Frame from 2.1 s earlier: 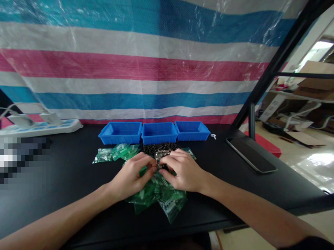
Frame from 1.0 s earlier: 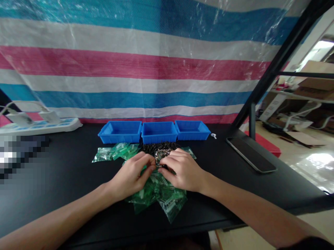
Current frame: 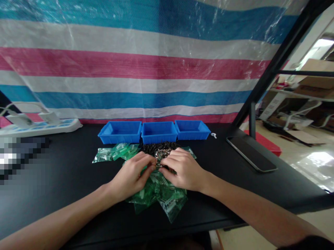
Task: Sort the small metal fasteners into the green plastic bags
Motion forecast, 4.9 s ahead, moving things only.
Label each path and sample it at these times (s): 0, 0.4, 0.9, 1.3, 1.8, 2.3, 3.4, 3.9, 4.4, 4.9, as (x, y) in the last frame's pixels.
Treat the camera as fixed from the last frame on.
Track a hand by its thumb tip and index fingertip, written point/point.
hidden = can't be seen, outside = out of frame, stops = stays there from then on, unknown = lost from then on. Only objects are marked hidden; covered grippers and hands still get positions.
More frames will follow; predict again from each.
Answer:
right hand: (160, 169)/(165, 170) (160, 171)/(165, 172) (159, 172)/(165, 173) (159, 170)/(165, 171) (160, 170)/(163, 169) (159, 169)/(160, 165) (160, 168)/(158, 164) (159, 169)/(159, 165) stops

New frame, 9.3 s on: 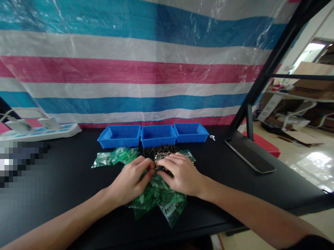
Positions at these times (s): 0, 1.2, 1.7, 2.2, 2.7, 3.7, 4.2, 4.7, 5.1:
left hand: (152, 169)/(153, 174) (152, 169)/(154, 173) (153, 169)/(157, 171) (154, 170)/(156, 173) (153, 170)/(155, 175) (154, 174)/(155, 180) (154, 172)/(156, 178) (153, 173)/(154, 182) (153, 173)/(154, 181)
right hand: (159, 172)/(157, 167) (159, 174)/(160, 170) (160, 173)/(160, 169) (160, 173)/(161, 170) (159, 174)/(161, 172) (160, 178)/(164, 178) (161, 175)/(163, 176) (160, 176)/(163, 177) (160, 176)/(165, 179)

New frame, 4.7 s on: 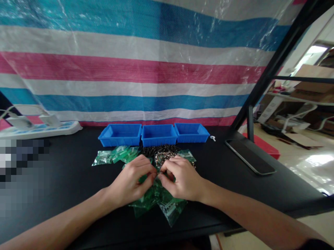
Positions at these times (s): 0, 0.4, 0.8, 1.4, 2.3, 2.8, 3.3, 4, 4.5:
small silver metal fastener: (159, 173) (159, 173) (158, 168) (178, 138) (193, 131) (196, 130) stops
left hand: (154, 172)/(155, 181) (154, 172)/(155, 180) (152, 168)/(152, 177) (155, 169)/(158, 172) (156, 174)/(159, 176) stops
right hand: (161, 175)/(163, 176) (161, 176)/(165, 178) (160, 173)/(158, 167) (180, 141)/(179, 138) (195, 132)/(195, 130) (197, 133)/(195, 130) (197, 131)/(195, 130) stops

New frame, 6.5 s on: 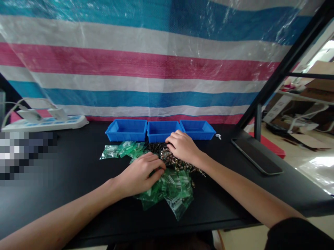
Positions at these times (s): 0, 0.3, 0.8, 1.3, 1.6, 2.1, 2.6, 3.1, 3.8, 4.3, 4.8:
small dark metal fastener: hidden hidden (166, 146) (172, 146) (167, 160) (163, 165) stops
left hand: (162, 170)/(166, 173) (163, 170)/(166, 172) (163, 170)/(167, 172) (162, 169)/(166, 168) (163, 167)/(162, 167) (162, 167)/(160, 171) (163, 169)/(159, 173) stops
right hand: (169, 145)/(168, 144) (168, 145)/(167, 145) (169, 145)/(167, 146) (175, 144)/(174, 147) (171, 159)/(169, 162) (166, 164)/(167, 165) (169, 163)/(168, 165) (168, 163)/(168, 165) (168, 165)/(168, 167) stops

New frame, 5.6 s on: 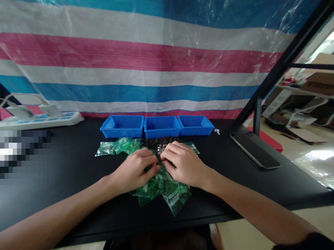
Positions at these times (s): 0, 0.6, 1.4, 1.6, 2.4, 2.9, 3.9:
left hand: (160, 165)/(154, 171) (160, 165)/(154, 171) (160, 165)/(154, 171) (160, 165)/(156, 171) (160, 165)/(155, 171) (160, 165)/(156, 171) (157, 161)/(159, 163)
right hand: (165, 160)/(164, 162) (165, 161)/(167, 165) (164, 162)/(159, 159) (163, 160)/(157, 157) (163, 158)/(166, 164) (162, 158)/(167, 165) (162, 157)/(165, 163)

